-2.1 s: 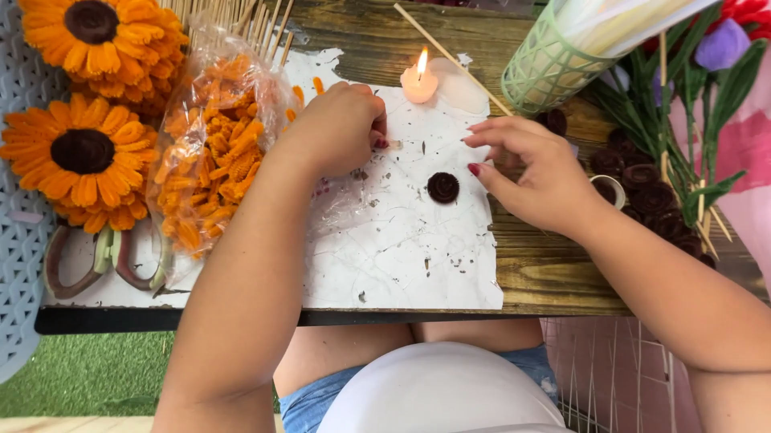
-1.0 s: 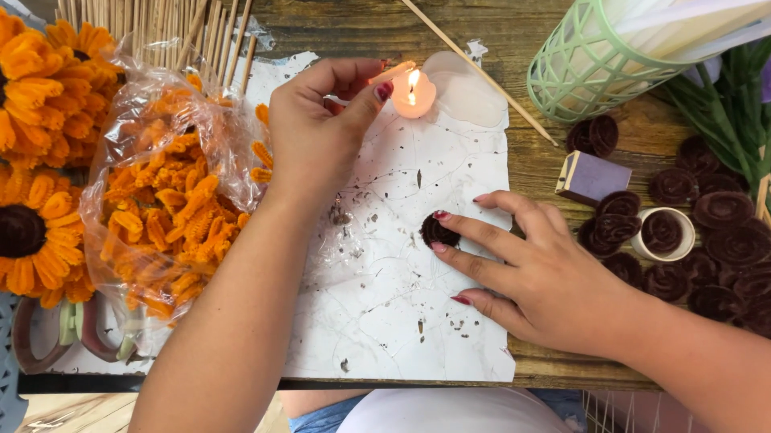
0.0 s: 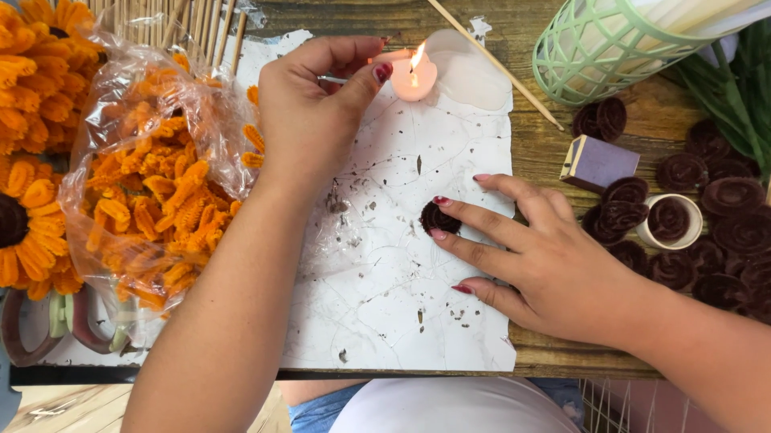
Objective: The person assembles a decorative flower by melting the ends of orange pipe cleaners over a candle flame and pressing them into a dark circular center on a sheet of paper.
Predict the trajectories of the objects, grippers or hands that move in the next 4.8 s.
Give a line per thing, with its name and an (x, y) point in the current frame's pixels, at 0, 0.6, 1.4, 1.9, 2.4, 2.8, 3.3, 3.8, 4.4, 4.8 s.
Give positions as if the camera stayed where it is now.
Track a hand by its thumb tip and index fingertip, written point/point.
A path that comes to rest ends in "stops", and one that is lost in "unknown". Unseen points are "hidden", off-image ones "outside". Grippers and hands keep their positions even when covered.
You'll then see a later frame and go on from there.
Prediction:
short translucent glue stick: (392, 57) (393, 59) (390, 56) (391, 56) (392, 56) (394, 58) (391, 59) (388, 59) (423, 196) (425, 203)
left hand: (386, 66)/(383, 46) (390, 68)/(384, 48) (387, 65)/(384, 45) (385, 66)/(381, 45) (388, 68)/(385, 47) (386, 69)/(383, 47) (386, 71)/(385, 47) (385, 70)/(382, 48) (399, 193)/(426, 195) (407, 203)/(431, 208)

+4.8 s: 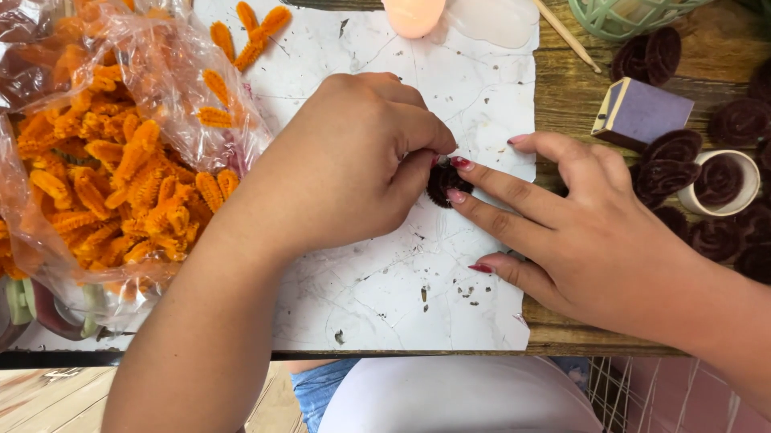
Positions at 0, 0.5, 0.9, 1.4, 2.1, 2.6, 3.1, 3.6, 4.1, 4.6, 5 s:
short translucent glue stick: (440, 159) (431, 175) (424, 186) hidden hidden hidden (358, 21) (328, 26) stops
orange pipe cleaner petal pair: (261, 24) (261, 24) (261, 24) (261, 24) hidden hidden hidden (280, 20) outside (568, 156) (604, 182)
left hand: (419, 159)/(448, 165) (398, 194)/(423, 206) (413, 187)/(429, 197) (428, 190)/(452, 197) (417, 183)/(407, 199) (432, 168)/(387, 179) (349, 25)/(340, 28) (247, 1)/(276, 0) (241, 2)/(252, 16) (543, 182)/(531, 145) (568, 197)/(563, 189)
right hand: (479, 262)/(458, 199) (478, 262)/(457, 199) (489, 264)/(469, 195) (485, 263)/(468, 192) (487, 262)/(466, 192) (486, 262)/(467, 192) (487, 267)/(468, 195) (489, 270)/(469, 196) (493, 273)/(470, 201) (546, 225)/(532, 161) (581, 201)/(561, 170)

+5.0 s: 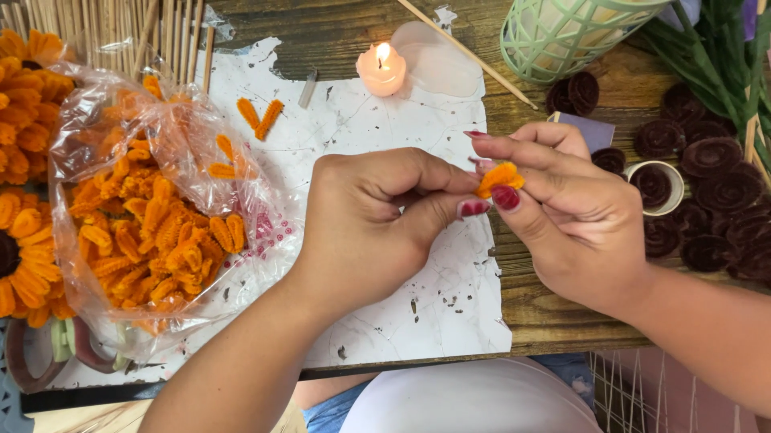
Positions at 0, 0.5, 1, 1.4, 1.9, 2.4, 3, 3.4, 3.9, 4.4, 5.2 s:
orange pipe cleaner petal pair: (499, 180) (471, 189) (481, 192) (491, 198) (418, 176) (409, 191) (422, 192) (407, 173) (408, 174) (413, 171) (412, 168)
orange pipe cleaner petal pair: (260, 120) (260, 120) (260, 120) (260, 120) (260, 120) (260, 120) (260, 120) (266, 105) (276, 81) (374, 152) (472, 185)
left hand: (480, 196)/(476, 190) (489, 208)/(490, 144) (491, 210)/(486, 151) (478, 192)/(491, 176) (412, 166)/(414, 159) (396, 177)/(407, 181) (400, 183)/(401, 186) (270, 108)/(265, 75) (264, 93)/(253, 102) (381, 163)/(408, 141) (469, 193)/(465, 176)
right hand: (499, 200)/(482, 178) (485, 202)/(467, 204) (498, 203)/(513, 160) (492, 217)/(551, 64) (461, 240)/(465, 161) (436, 267)/(427, 211) (429, 267)/(425, 210) (426, 270)/(426, 211) (430, 266)/(427, 213) (434, 262)/(431, 211) (477, 194)/(475, 197)

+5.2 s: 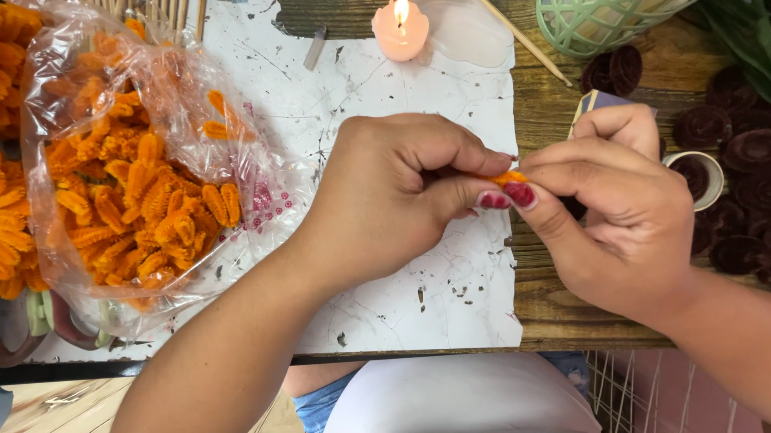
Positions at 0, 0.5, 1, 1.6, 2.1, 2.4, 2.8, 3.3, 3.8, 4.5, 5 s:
dark brown coiled flower center: (435, 193) (432, 191) (431, 192) (436, 197) (433, 197) (440, 198) (450, 211) (457, 211) (457, 211) (440, 203) (440, 201)
orange pipe cleaner petal pair: (435, 155) (434, 152) (434, 152) (435, 155) (433, 155) (440, 155) (461, 170) (465, 167) (470, 164) (459, 163) (459, 160)
orange pipe cleaner petal pair: (508, 179) (425, 174) (426, 174) (418, 161) (415, 161) (420, 159) (440, 167) hidden hidden (443, 161) (441, 158)
orange pipe cleaner petal pair: (219, 119) (219, 119) (219, 119) (219, 119) (246, 138) (260, 148) (390, 168) (470, 207) (451, 174) (431, 174) (431, 172)
left hand: (506, 189)/(504, 169) (403, 164)/(420, 169) (401, 164)/(418, 169) (318, 131)/(370, 96) (217, 147)/(233, 121) (231, 130)/(230, 121) (376, 128)/(412, 91) (482, 181)/(502, 167) (432, 162)/(465, 148) (407, 167)/(409, 178) (399, 179)/(407, 183)
right hand: (514, 191)/(509, 192) (453, 233)/(443, 178) (451, 242)/(446, 184) (456, 237)/(445, 181) (453, 238)/(442, 180) (455, 240)/(447, 180) (458, 221)/(461, 191) (487, 211)/(491, 205) (473, 215)/(472, 182) (455, 233)/(452, 188) (455, 234)/(453, 189)

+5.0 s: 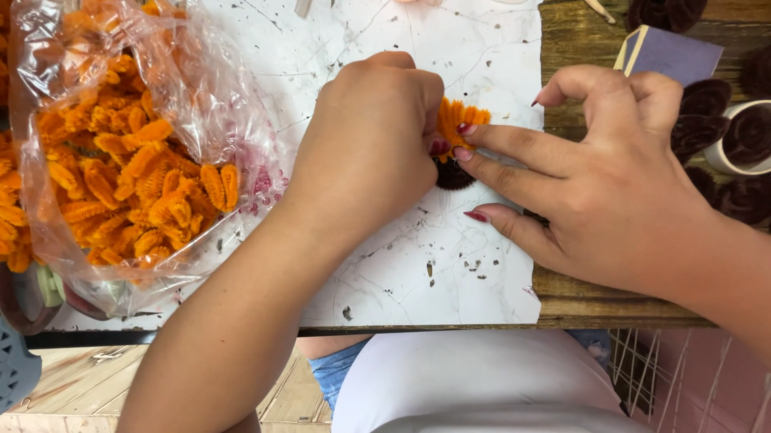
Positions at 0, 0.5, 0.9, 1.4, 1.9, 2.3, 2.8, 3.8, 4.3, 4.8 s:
short translucent glue stick: (302, 6) outside outside outside outside outside stops
orange pipe cleaner petal pair: (476, 119) (488, 129) (492, 153) (495, 134) (498, 139) (496, 141) (490, 163) (489, 163) (492, 167) (494, 168)
orange pipe cleaner petal pair: (455, 118) (470, 122) (477, 129) (480, 117) (483, 122) (485, 121) (494, 135) stops
orange pipe cleaner petal pair: (445, 135) (451, 134) (459, 129) (461, 127) (458, 124) (460, 121) (467, 124) stops
left hand: (408, 144)/(417, 147) outside (333, 5)/(319, 6) outside outside outside outside stops
right hand: (471, 205)/(469, 154) (472, 193)/(488, 150) (474, 189)/(478, 118) (469, 224)/(466, 150) (477, 235)/(461, 149) (482, 244)/(462, 150) (495, 253)/(455, 177) (485, 271)/(444, 198) (489, 250)/(458, 194) (490, 248)/(470, 200)

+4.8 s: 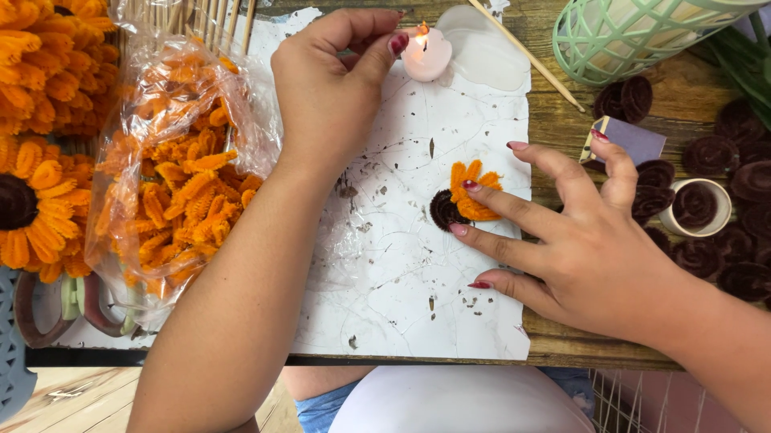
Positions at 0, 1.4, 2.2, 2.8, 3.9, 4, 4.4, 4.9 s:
short translucent glue stick: (412, 30) hidden hidden hidden hidden hidden (353, 74) (350, 110)
left hand: (400, 36)/(399, 20) (394, 223)/(416, 227) (432, 210)/(416, 227) (436, 211)/(394, 216) (449, 148)/(403, 160) (441, 118)/(378, 135) (334, 79)/(337, 77) (197, 183)/(184, 166)
right hand: (477, 277)/(461, 235) (474, 281)/(456, 229) (475, 276)/(466, 214) (477, 278)/(464, 214) (476, 276)/(461, 218) (475, 277)/(461, 219) (479, 287)/(465, 227) (494, 291)/(466, 229)

